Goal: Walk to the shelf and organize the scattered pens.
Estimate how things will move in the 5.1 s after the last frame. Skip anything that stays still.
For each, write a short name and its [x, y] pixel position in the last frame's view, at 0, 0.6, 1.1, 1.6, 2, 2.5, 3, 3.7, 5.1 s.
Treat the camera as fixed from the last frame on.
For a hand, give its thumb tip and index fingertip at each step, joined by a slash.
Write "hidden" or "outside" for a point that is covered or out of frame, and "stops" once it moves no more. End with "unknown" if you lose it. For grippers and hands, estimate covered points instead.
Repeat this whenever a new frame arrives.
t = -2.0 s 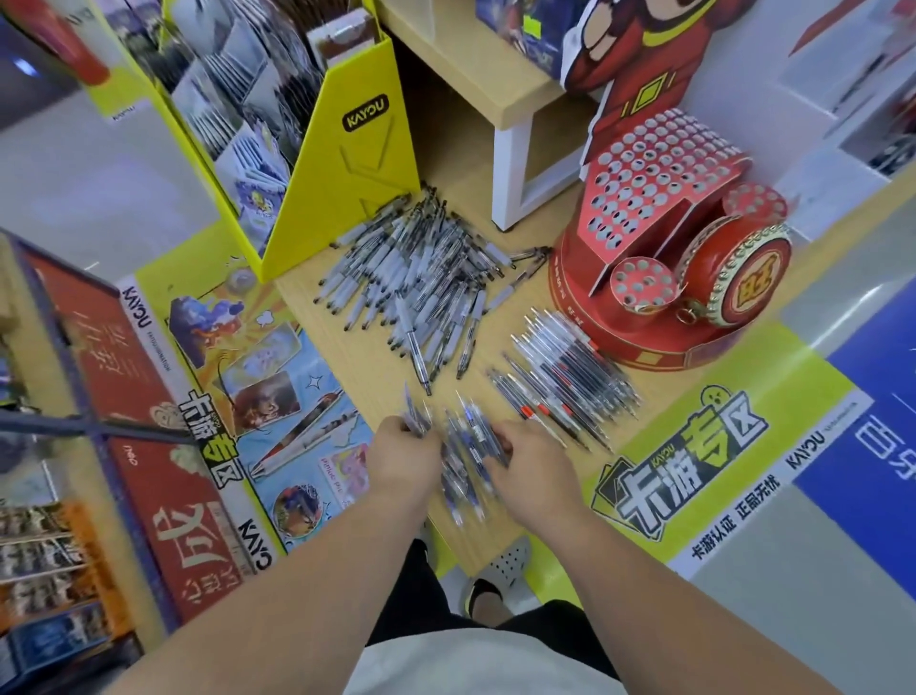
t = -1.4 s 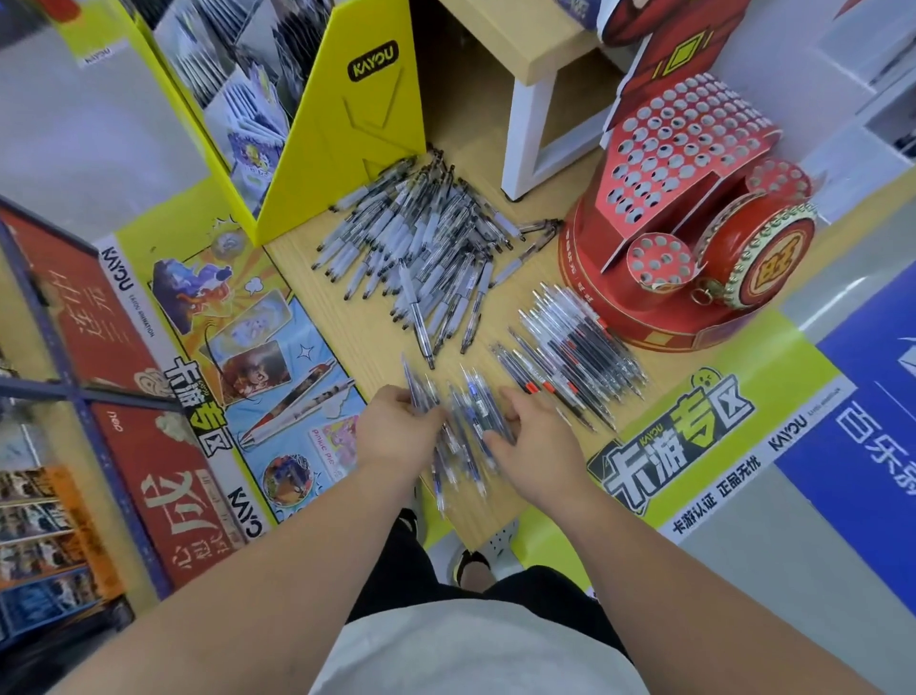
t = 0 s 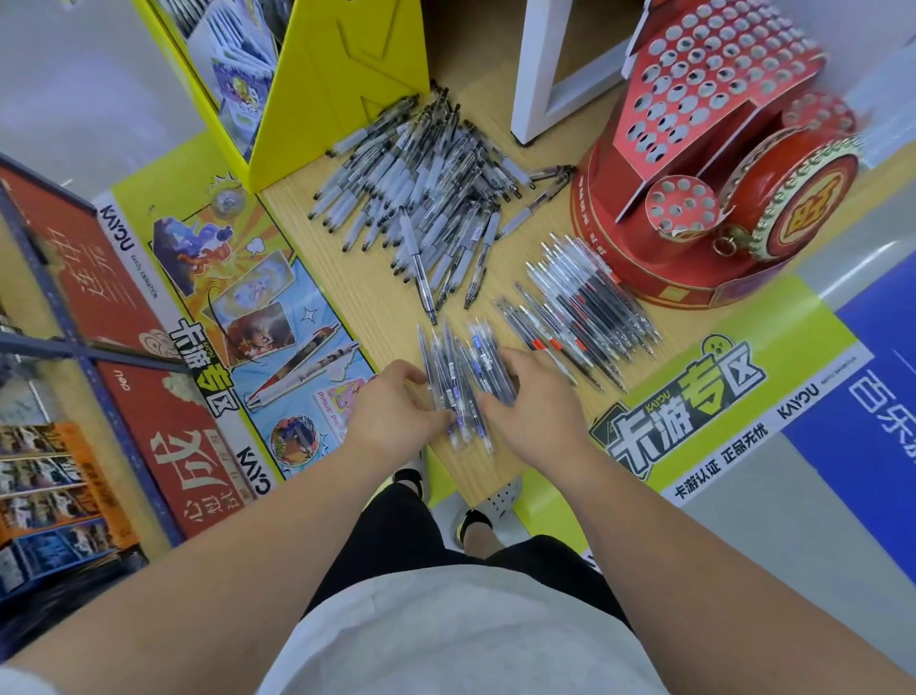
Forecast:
pile of clear pens with red labels: [580, 312] [580, 312] [580, 312] [571, 305] [566, 308] [568, 309] [570, 309] [572, 303] [601, 325]
left hand: [455, 411]/[424, 380] [442, 386]/[412, 368] [471, 308]/[450, 292] [578, 335]/[530, 312] [585, 345]/[526, 324] [579, 332]/[518, 306] [557, 324]/[528, 316] [566, 299]/[542, 308] [583, 295]/[581, 298]
right hand: [482, 387]/[502, 342] [499, 379]/[517, 339] [585, 330]/[606, 305] [624, 324]/[627, 280] [614, 323]/[617, 268] [621, 309]/[623, 291] [617, 309]/[612, 285] [609, 305]/[594, 275] [602, 308]/[596, 310]

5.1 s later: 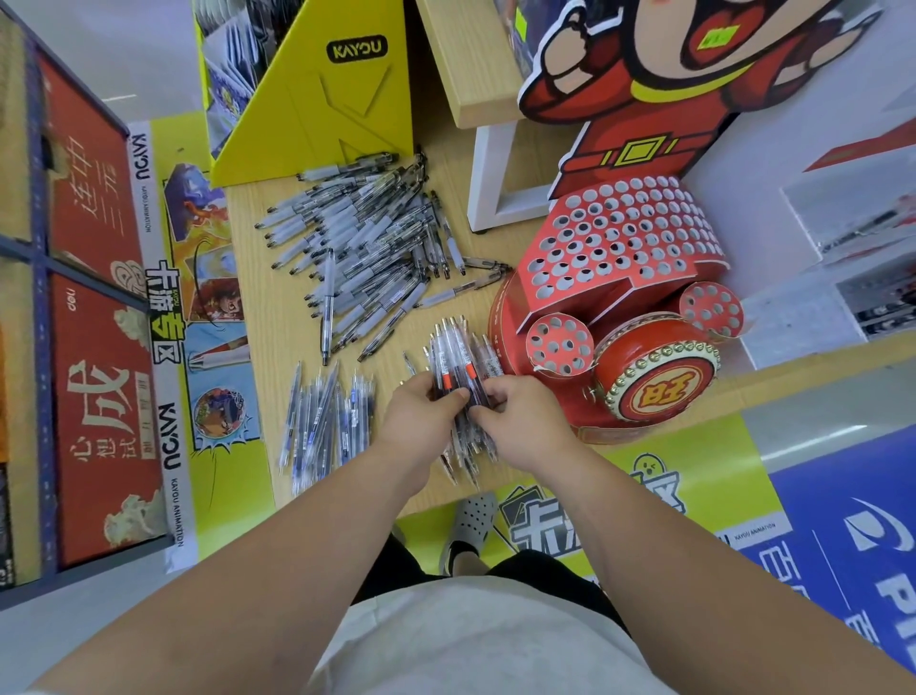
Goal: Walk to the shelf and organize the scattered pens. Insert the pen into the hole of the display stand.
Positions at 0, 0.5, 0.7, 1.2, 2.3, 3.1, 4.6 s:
handful of clear pens: [452, 375] [457, 370] [451, 370] [481, 352] [900, 358] outside [856, 169]
left hand: [460, 390]/[460, 391] [465, 377]/[471, 382] [458, 377]/[467, 376] [498, 355]/[523, 339] outside outside [905, 141]/[911, 134]
right hand: [471, 408]/[467, 408] [472, 397]/[469, 404] [462, 398]/[463, 410] [497, 375]/[492, 374] outside outside outside

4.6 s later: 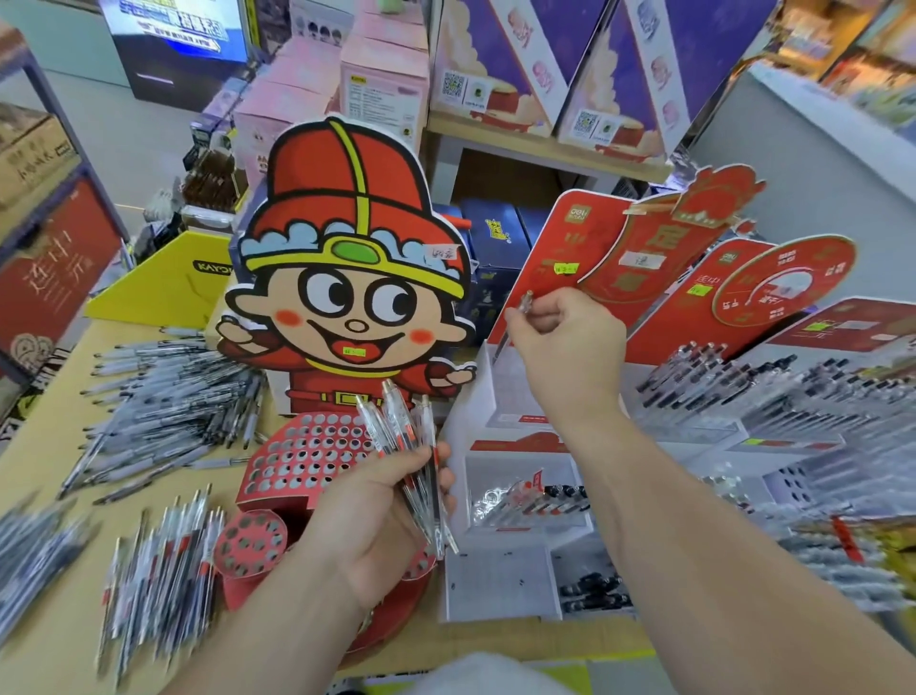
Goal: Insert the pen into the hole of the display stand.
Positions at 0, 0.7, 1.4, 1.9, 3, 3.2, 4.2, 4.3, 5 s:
handful of clear pens: [409, 461] [418, 466] [444, 463] [416, 476] [419, 467] [418, 465] [444, 456] [441, 456] [425, 459]
clear gel pen: hidden hidden [479, 475] [572, 321] [529, 334] stops
clear gel pen: hidden hidden hidden hidden hidden hidden [585, 354] [612, 320] [554, 330]
left hand: [438, 452]/[456, 448] [446, 456]/[468, 459] [498, 471]/[491, 449] [448, 454]/[456, 450] [448, 449]/[458, 438] [450, 450]/[460, 438] [490, 433]/[475, 446] [483, 435]/[466, 453] [441, 416]/[462, 443]
right hand: [512, 304]/[522, 316] [513, 306]/[531, 341] [487, 417]/[490, 433] [598, 301]/[588, 298] [539, 309]/[536, 312] [537, 309]/[536, 313] [623, 312]/[619, 325] [650, 285]/[642, 296] [565, 302]/[570, 309]

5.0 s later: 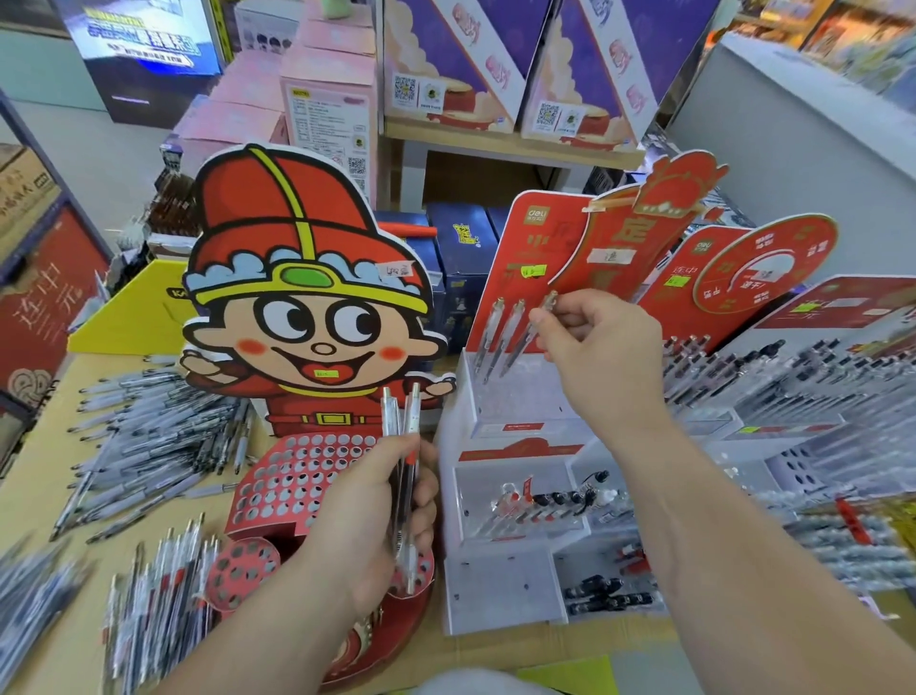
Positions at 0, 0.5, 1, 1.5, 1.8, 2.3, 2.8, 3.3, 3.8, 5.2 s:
handful of clear pens: [404, 480] [404, 478] [424, 471] [450, 464] [437, 462] [427, 463] [432, 459] [475, 457] [438, 431] [430, 450]
clear gel pen: hidden hidden [452, 457] [554, 376] [576, 321] [537, 340] stops
clear gel pen: hidden hidden hidden hidden hidden hidden [455, 462] [526, 430] [538, 404] [558, 337]
left hand: [418, 434]/[441, 461] [437, 449]/[421, 475] [457, 447]/[463, 447] [464, 427]/[489, 427] [455, 431]/[476, 418] [447, 429]/[461, 422] [467, 427]/[481, 416] [515, 442]/[519, 446] [483, 420]/[482, 426] [444, 397]/[479, 421]
right hand: [537, 306]/[543, 312] [524, 316]/[533, 326] [487, 384]/[487, 401] [582, 337]/[577, 349] [599, 296]/[601, 299] [545, 315]/[546, 319] [544, 324]/[554, 319] [554, 374]/[548, 372] [557, 411]/[567, 351] [567, 323]/[563, 315]

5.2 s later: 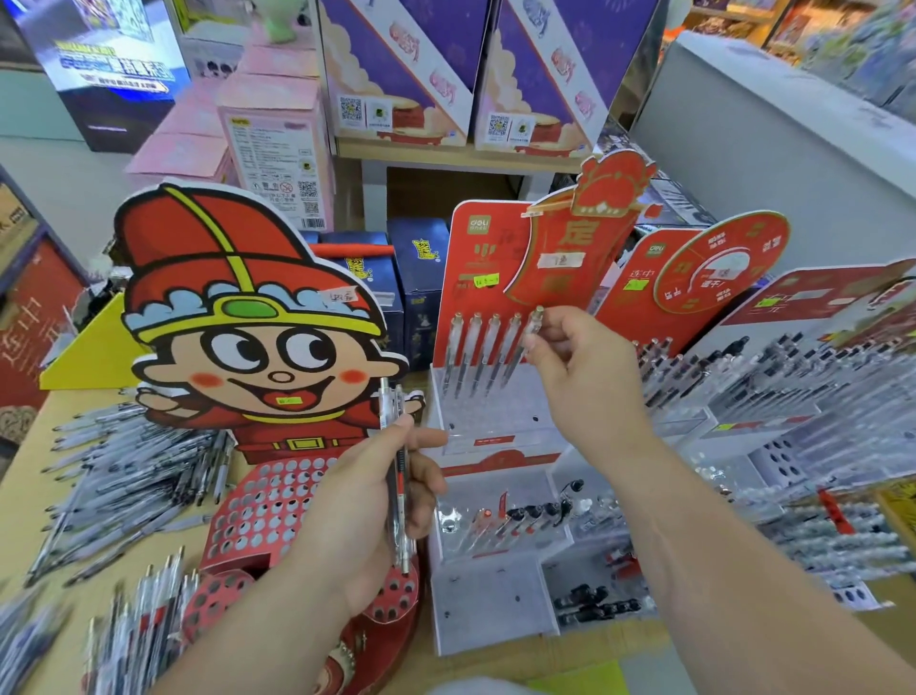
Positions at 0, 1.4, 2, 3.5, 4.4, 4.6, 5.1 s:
handful of clear pens: [395, 473] [423, 453] hidden hidden hidden hidden hidden
clear gel pen: hidden [512, 421] [566, 351] [540, 350] stops
clear gel pen: hidden hidden [420, 464] [413, 468] [426, 467] [449, 434] [533, 422]
left hand: [406, 417]/[447, 439] [453, 429]/[471, 437] [423, 418]/[461, 434] [412, 429]/[453, 447] [417, 435]/[464, 449] [452, 432]/[477, 436] [506, 425]/[555, 432]
right hand: [529, 333]/[525, 325] [532, 395]/[544, 358] [552, 356]/[559, 349] [541, 336]/[541, 355] [531, 360]/[536, 376] [526, 369]/[532, 357] [549, 388]/[553, 378]

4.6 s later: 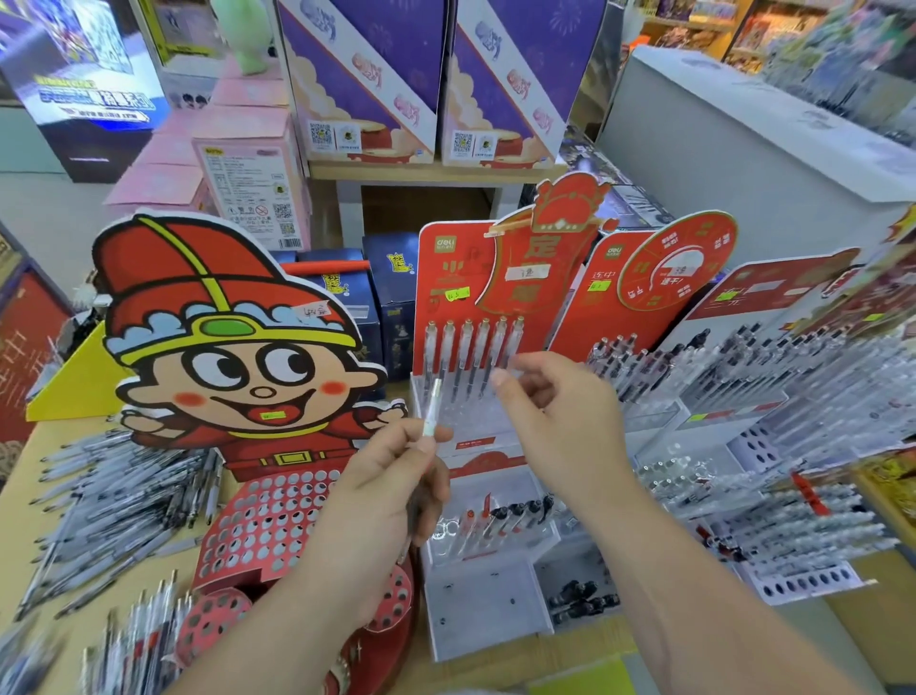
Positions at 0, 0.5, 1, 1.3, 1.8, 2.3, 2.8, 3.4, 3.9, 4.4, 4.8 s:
pile of clear pens with red labels: [136, 645] [136, 645] [136, 645] [136, 645] [136, 645] [136, 645] [136, 645] [136, 645] [136, 645] [114, 659] [140, 658]
clear gel pen: [426, 437] [504, 420] [536, 381] [571, 324] [536, 349] [529, 351] [534, 352] [530, 357] hidden hidden hidden
left hand: [428, 435]/[454, 437] [480, 425]/[525, 429] [513, 412]/[535, 385] [466, 421]/[453, 382] [452, 438]/[426, 404] [452, 440]/[425, 405] [455, 440]/[432, 403] [226, 582]/[218, 579] [61, 688]/[44, 667] [95, 690]/[84, 671] [118, 678]/[111, 648]
right hand: [498, 371]/[504, 360] [517, 387]/[520, 377] [547, 357]/[555, 338] [585, 292]/[593, 268] [540, 324]/[540, 306] [529, 318]/[534, 304] [528, 328]/[542, 305] [292, 539]/[307, 515] [38, 650]/[73, 627] outside/[109, 637] outside/[173, 631]

